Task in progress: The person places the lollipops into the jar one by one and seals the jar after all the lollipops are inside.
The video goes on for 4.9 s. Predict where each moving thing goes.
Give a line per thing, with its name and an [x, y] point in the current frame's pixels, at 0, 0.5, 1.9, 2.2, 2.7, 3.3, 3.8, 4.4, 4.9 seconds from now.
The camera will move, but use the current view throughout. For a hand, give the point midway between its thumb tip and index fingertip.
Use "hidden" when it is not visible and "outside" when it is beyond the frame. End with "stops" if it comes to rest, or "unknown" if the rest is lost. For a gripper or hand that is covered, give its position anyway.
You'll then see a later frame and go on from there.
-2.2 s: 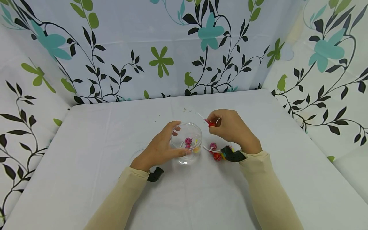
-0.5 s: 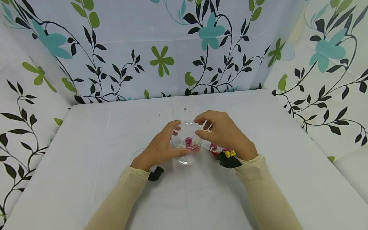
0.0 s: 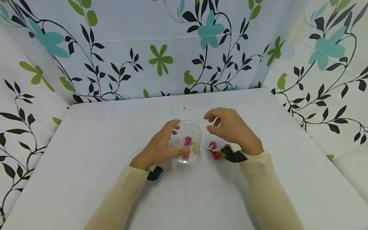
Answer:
pink lollipop: [212, 146] [212, 146] [211, 150] [211, 147] [211, 137] [211, 127] [210, 124] [209, 123] [207, 122]
right hand: [203, 124] [209, 133] [208, 145] [207, 141] [206, 133] [207, 128] [206, 125] [205, 122] [204, 119]

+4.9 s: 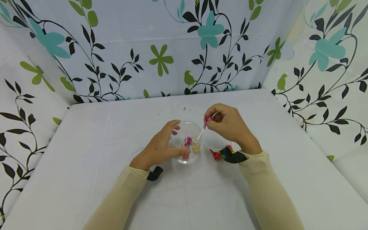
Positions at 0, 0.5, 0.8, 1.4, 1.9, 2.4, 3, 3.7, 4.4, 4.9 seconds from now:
pink lollipop: [206, 122] [203, 123] [201, 123] [197, 125] [180, 143] stops
pink lollipop: [229, 148] [229, 148] [229, 148] [229, 148] [229, 148] [229, 148] [229, 148] [225, 148] [222, 148] [221, 140]
right hand: [204, 120] [201, 121] [199, 121] [196, 124] [198, 122] [208, 122] [223, 139] [222, 148] [218, 148] [219, 143]

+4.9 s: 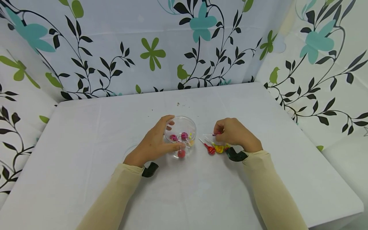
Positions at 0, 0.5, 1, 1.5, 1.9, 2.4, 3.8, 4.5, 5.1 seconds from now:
pink lollipop: [216, 134] [217, 128] [216, 123] [214, 121] [212, 120] [209, 120] [197, 124] [178, 134] [178, 134]
right hand: [214, 137] [213, 131] [213, 126] [210, 123] [209, 122] [204, 123] [191, 126] [203, 120] [207, 129]

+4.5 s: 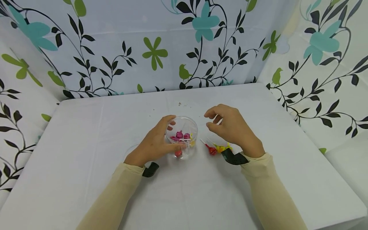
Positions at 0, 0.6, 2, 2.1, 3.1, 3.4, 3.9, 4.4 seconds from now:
yellow lollipop: [220, 149] [220, 149] [218, 147] [218, 146] [212, 135] [211, 132] [210, 129] [209, 128]
right hand: [204, 121] [208, 129] [209, 139] [209, 138] [207, 126] [207, 124] [207, 121] [207, 119]

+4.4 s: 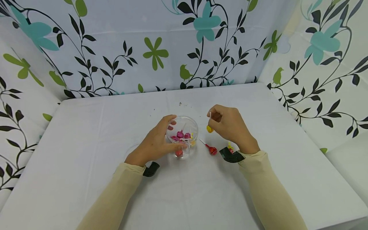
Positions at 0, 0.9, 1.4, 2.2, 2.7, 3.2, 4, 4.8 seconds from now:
yellow lollipop: [210, 128] [200, 120] [192, 129] [188, 150] stops
right hand: [208, 119] [203, 114] [195, 121] [207, 119] [207, 134] [204, 144] [203, 143] [200, 134]

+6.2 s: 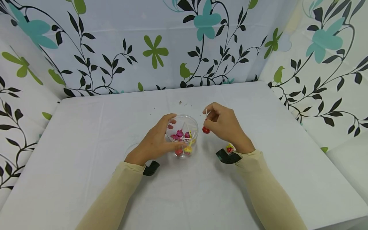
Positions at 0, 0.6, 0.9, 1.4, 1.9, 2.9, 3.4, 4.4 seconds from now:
red lollipop: [206, 129] [205, 123] [202, 122] [196, 124] [186, 138] stops
right hand: [203, 118] [205, 112] [203, 112] [198, 115] [200, 114] [221, 125] [224, 135] [222, 136]

